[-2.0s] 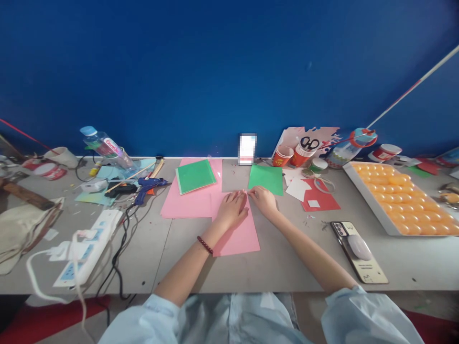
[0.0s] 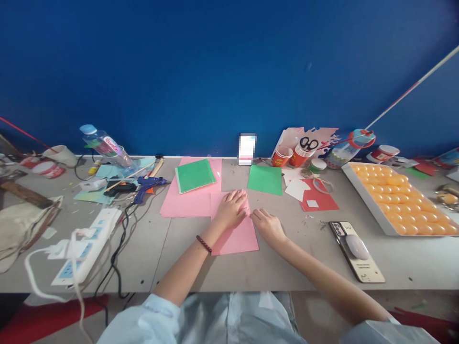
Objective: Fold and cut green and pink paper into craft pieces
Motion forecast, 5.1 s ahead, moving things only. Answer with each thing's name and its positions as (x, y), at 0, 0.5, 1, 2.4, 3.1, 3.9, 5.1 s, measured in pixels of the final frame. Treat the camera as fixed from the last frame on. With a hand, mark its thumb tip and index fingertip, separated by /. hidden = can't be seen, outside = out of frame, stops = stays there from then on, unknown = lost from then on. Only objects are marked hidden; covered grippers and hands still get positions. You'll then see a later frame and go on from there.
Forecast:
pink paper sheet: (236, 226) (235, 226) (235, 226) (235, 226) (235, 227) (234, 226) (230, 255)
left hand: (246, 208)/(248, 194) (249, 214)/(248, 194) (248, 208)/(248, 195) (253, 219)/(248, 194) unknown
right hand: (258, 219)/(254, 223) (258, 223)/(255, 228) (253, 208)/(252, 211) (261, 238)/(260, 245) (265, 249)/(262, 255) (262, 245)/(261, 253) (256, 292)/(241, 263)

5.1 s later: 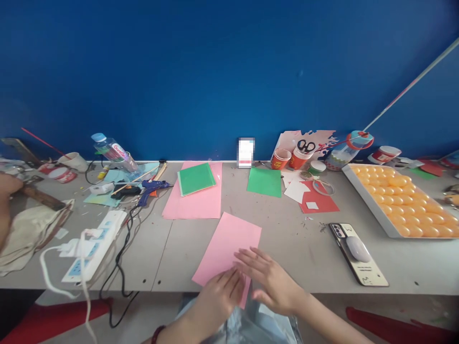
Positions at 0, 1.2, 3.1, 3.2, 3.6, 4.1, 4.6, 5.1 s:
pink paper sheet: (228, 256) (228, 255) (226, 245) (235, 247) (242, 248) (241, 242) (240, 240) (240, 234)
right hand: (253, 292)/(239, 264) (265, 243)/(257, 229) (265, 222)/(258, 220) (268, 221)/(261, 218) (277, 214)/(274, 206) (248, 224)/(242, 209) (251, 212)/(243, 212) (254, 189)/(253, 200)

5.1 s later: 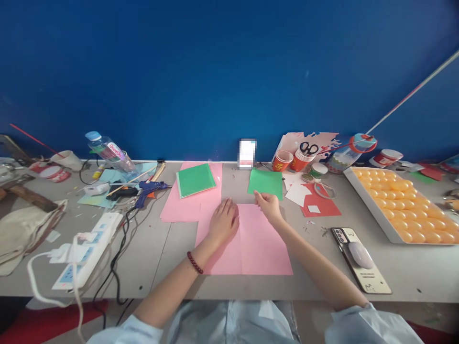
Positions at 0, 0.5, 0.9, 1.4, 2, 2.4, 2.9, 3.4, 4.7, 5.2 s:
pink paper sheet: (241, 238) (241, 238) (241, 238) (239, 240) (241, 238) (243, 235) (243, 235) (243, 235) (242, 224) (243, 225)
right hand: (255, 192)/(254, 203) (242, 217)/(239, 204) (242, 217)/(239, 205) (242, 217)/(239, 205) (244, 216)/(242, 205) (247, 222)/(245, 205) unknown

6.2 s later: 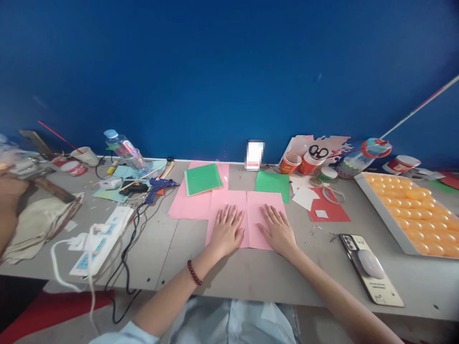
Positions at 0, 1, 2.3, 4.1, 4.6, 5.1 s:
pink paper sheet: (248, 219) (269, 221) hidden (272, 228) stops
right hand: (259, 224)/(261, 208) (263, 235)/(264, 217) unknown

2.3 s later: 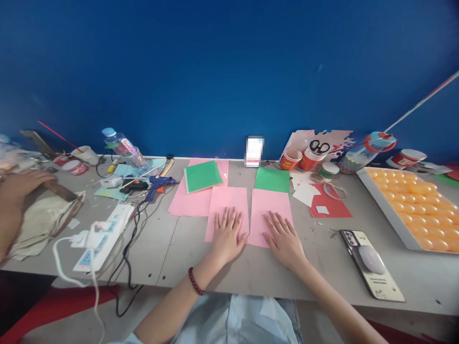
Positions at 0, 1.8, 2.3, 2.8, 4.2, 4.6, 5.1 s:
pink paper sheet: hidden (273, 224) (273, 224) (273, 224) (261, 233) (261, 232) (260, 230)
pink paper half sheet: (228, 213) (227, 214) (227, 214) (227, 214) (209, 216) (199, 188) (196, 188)

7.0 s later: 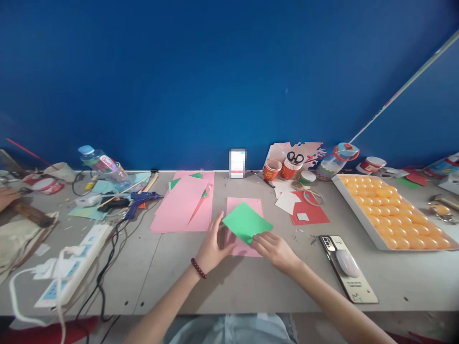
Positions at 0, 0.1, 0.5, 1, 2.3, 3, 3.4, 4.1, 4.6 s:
green paper square: (247, 222) (247, 228) (246, 231) stops
left hand: (234, 241)/(226, 216) (232, 241)/(233, 227) (232, 252)/(233, 249) (227, 257)/(231, 242) (224, 253)/(228, 247) (224, 253)/(229, 247) (224, 252)/(228, 247) (226, 247)/(226, 249) (231, 254)/(228, 248)
right hand: (257, 245)/(254, 246) (257, 252)/(254, 252) (266, 253)/(262, 254) (265, 255)/(262, 254) (267, 255)/(263, 252) (277, 262)/(269, 261) (277, 264)/(269, 261) (287, 275)/(284, 253) (268, 259)/(261, 251)

